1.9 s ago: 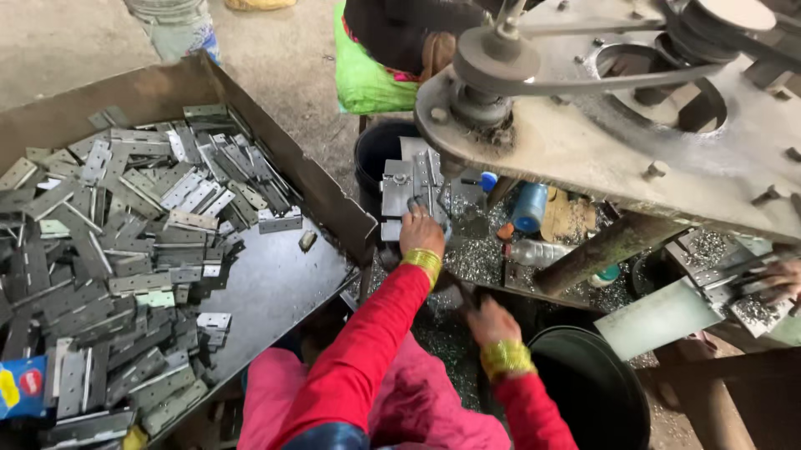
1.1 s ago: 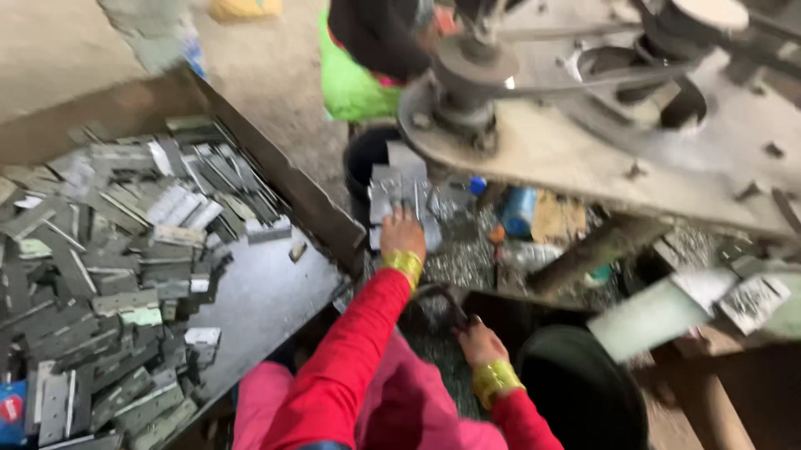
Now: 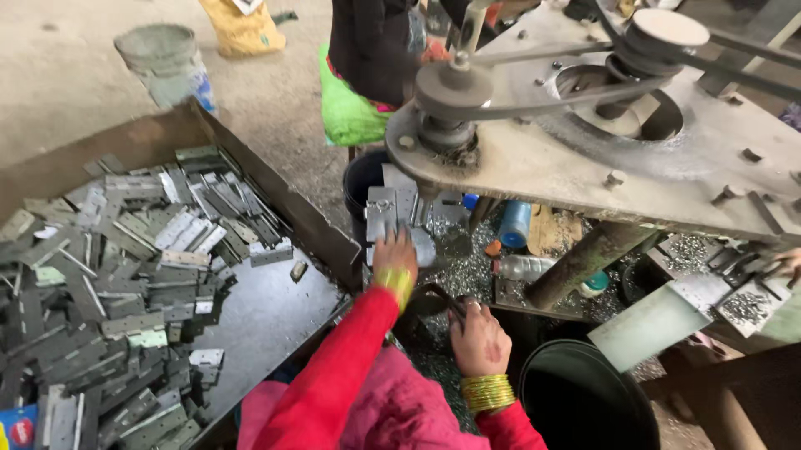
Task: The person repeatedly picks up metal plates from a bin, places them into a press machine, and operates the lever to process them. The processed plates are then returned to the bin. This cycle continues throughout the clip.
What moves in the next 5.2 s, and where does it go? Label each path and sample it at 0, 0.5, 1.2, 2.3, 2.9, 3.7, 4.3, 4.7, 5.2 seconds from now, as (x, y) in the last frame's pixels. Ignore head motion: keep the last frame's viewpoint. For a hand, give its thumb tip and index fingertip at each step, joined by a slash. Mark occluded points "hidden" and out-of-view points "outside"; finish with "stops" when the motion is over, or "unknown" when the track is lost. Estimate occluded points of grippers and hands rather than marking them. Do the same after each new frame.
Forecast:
curved metal press lever: (448, 301) (441, 293) (443, 294) (453, 320) (454, 318) (450, 320) (460, 323) (453, 272) (445, 275)
steel hinge plate: hidden hidden (417, 217) (406, 235) (408, 223) (403, 212) stops
left hand: (408, 255)/(405, 241) (406, 233)/(407, 218) (428, 238)/(428, 228) (417, 262)/(408, 253) (422, 254)/(413, 254) (414, 254)/(407, 242) (414, 258)/(410, 242) (233, 383)/(230, 376) (210, 383)/(142, 379)
right hand: (455, 315)/(470, 311) (451, 306)/(461, 310) (452, 306)/(462, 309) (460, 348)/(474, 349) (457, 349)/(471, 345) (458, 349)/(471, 344) (460, 351)/(468, 353) (487, 281)/(500, 281) (495, 281)/(493, 276)

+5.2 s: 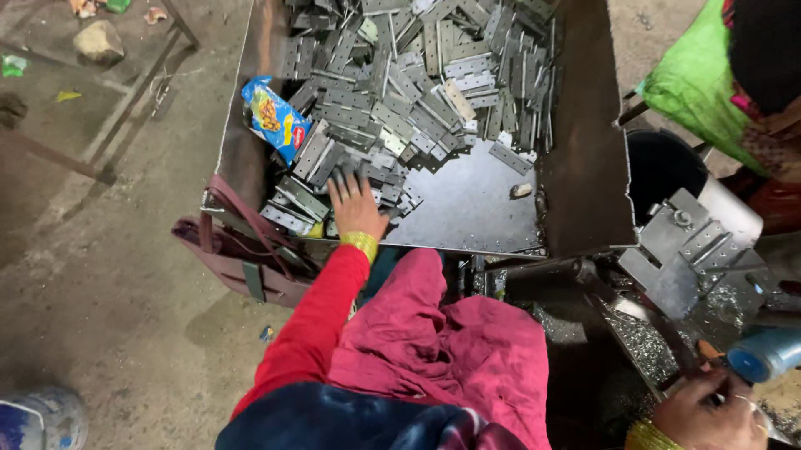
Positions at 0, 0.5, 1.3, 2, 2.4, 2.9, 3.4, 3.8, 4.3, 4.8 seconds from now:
curved metal press lever: (661, 330) (665, 325) (670, 354) (675, 335) (674, 333) (674, 340) (673, 344) (641, 338) (585, 360) (588, 358)
steel hinge plate: hidden hidden hidden hidden hidden (445, 209) (650, 271) (656, 258) (664, 256) (673, 246)
left hand: (395, 212)/(364, 169) (426, 185)/(419, 163) (457, 137)/(441, 86) (450, 192)/(435, 185) (470, 215)/(465, 194) (452, 223)/(452, 220) (642, 298)/(640, 289) (649, 288)/(640, 262) (650, 285)/(645, 263) (658, 277)/(658, 258)
right hand: (718, 392)/(719, 385) (722, 382)/(726, 376) (707, 408)/(712, 401) (721, 382)/(725, 371) (712, 379)/(720, 371) (692, 366)/(692, 372) (678, 371)/(685, 374) (621, 361)/(644, 371) (567, 375)/(583, 382) (570, 370)/(583, 371)

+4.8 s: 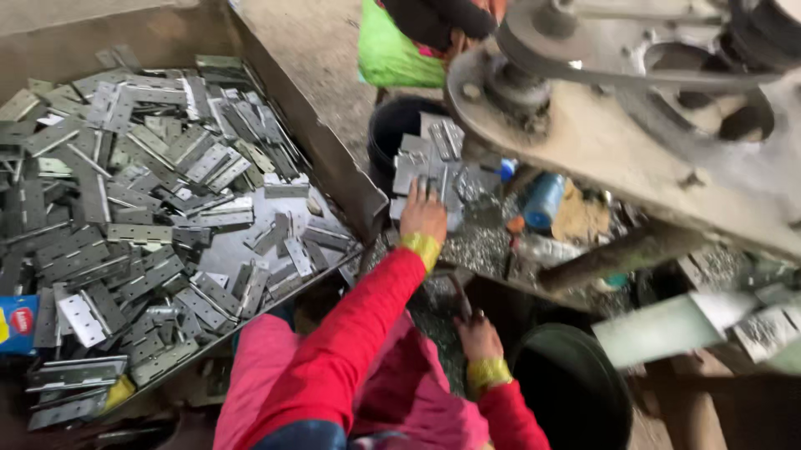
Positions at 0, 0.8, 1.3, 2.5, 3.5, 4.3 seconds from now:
curved metal press lever: (459, 297) (459, 303) (458, 260) (468, 267) (459, 304) (466, 284)
steel hinge plate: (433, 183) (437, 163) (438, 163) hidden hidden hidden
steel hinge plate: hidden hidden hidden (451, 206) (435, 193) (430, 173)
left hand: (443, 209)/(437, 195) (446, 187)/(440, 172) (422, 212)/(427, 196) (464, 212)/(462, 197) (442, 222)/(433, 211) (441, 199)/(433, 195)
right hand: (454, 317)/(464, 309) (455, 325)/(471, 324) (476, 263)/(504, 253) (482, 258)/(492, 254) (458, 323)/(477, 317) (464, 309)/(485, 306)

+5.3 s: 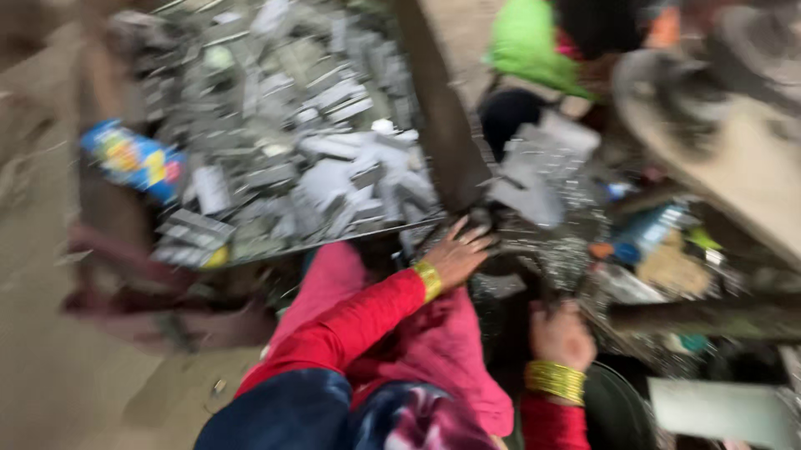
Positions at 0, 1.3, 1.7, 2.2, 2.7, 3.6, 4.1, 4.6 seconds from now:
curved metal press lever: (533, 275) (547, 251) (537, 263) (513, 301) (515, 300) (517, 297) (520, 295) (524, 281)
steel hinge plate: hidden (531, 217) (524, 209) (530, 188) (532, 187) (538, 173) (539, 171) (535, 167)
left hand: (479, 261)/(491, 251) (522, 207)/(522, 188) (522, 241)/(515, 234) (535, 216)/(525, 201) (542, 213)/(537, 187) (541, 196)/(542, 183) (538, 196)/(545, 174) (534, 189)/(533, 174)
right hand: (538, 306)/(562, 313) (553, 261)/(562, 268) (524, 291)/(549, 288) (503, 322)/(518, 328) (504, 317)/(515, 324) (503, 323)/(515, 329) (512, 312)/(533, 311) (517, 305)/(540, 304)

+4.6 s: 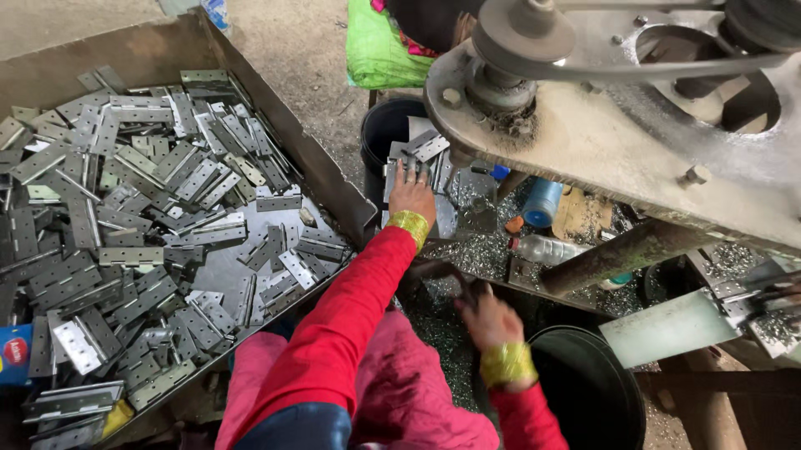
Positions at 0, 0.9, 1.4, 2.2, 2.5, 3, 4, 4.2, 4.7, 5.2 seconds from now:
curved metal press lever: (458, 280) (452, 257) (451, 258) (458, 261) (457, 263) (463, 292) (464, 298) (463, 273) (466, 285) (466, 285)
steel hinge plate: hidden (438, 207) (436, 210) (434, 214) (435, 202) (425, 196) (428, 180) (428, 179) (427, 176) (430, 173)
left hand: (430, 192)/(425, 178) (428, 245)/(426, 208) (444, 205)/(441, 183) (446, 232)/(429, 218) (443, 223)/(436, 219) (442, 217)/(430, 209) (437, 207)/(430, 199) (434, 203)/(432, 197) (433, 206)/(429, 198) (436, 212)/(434, 205)
right hand: (460, 307)/(482, 295) (462, 261)/(477, 256) (461, 260)/(474, 258) (462, 264)/(475, 260) (461, 263)/(475, 258) (462, 309)/(477, 300) (467, 322)/(483, 316) (470, 303)/(485, 295) (472, 310)/(490, 296) (468, 312)/(487, 300)

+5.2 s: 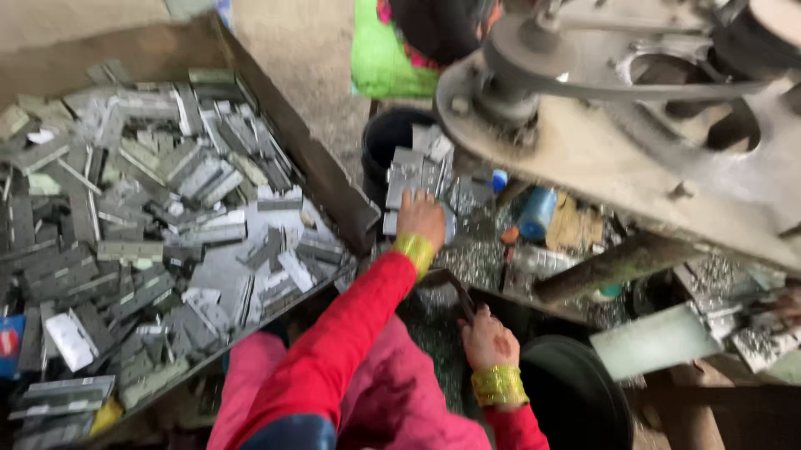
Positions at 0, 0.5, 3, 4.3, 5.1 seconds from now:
curved metal press lever: (461, 294) (459, 266) (444, 245) (457, 286) (455, 295)
steel hinge plate: hidden hidden (384, 186) (427, 198) (425, 190)
left hand: (434, 220)/(432, 214) (430, 220)/(431, 209) (389, 217)/(397, 207) (439, 221)/(428, 210) (431, 214)/(424, 194)
right hand: (462, 320)/(481, 309) (475, 273)/(497, 280) (475, 258)/(482, 269) (459, 316)/(474, 318) (455, 322)/(469, 318)

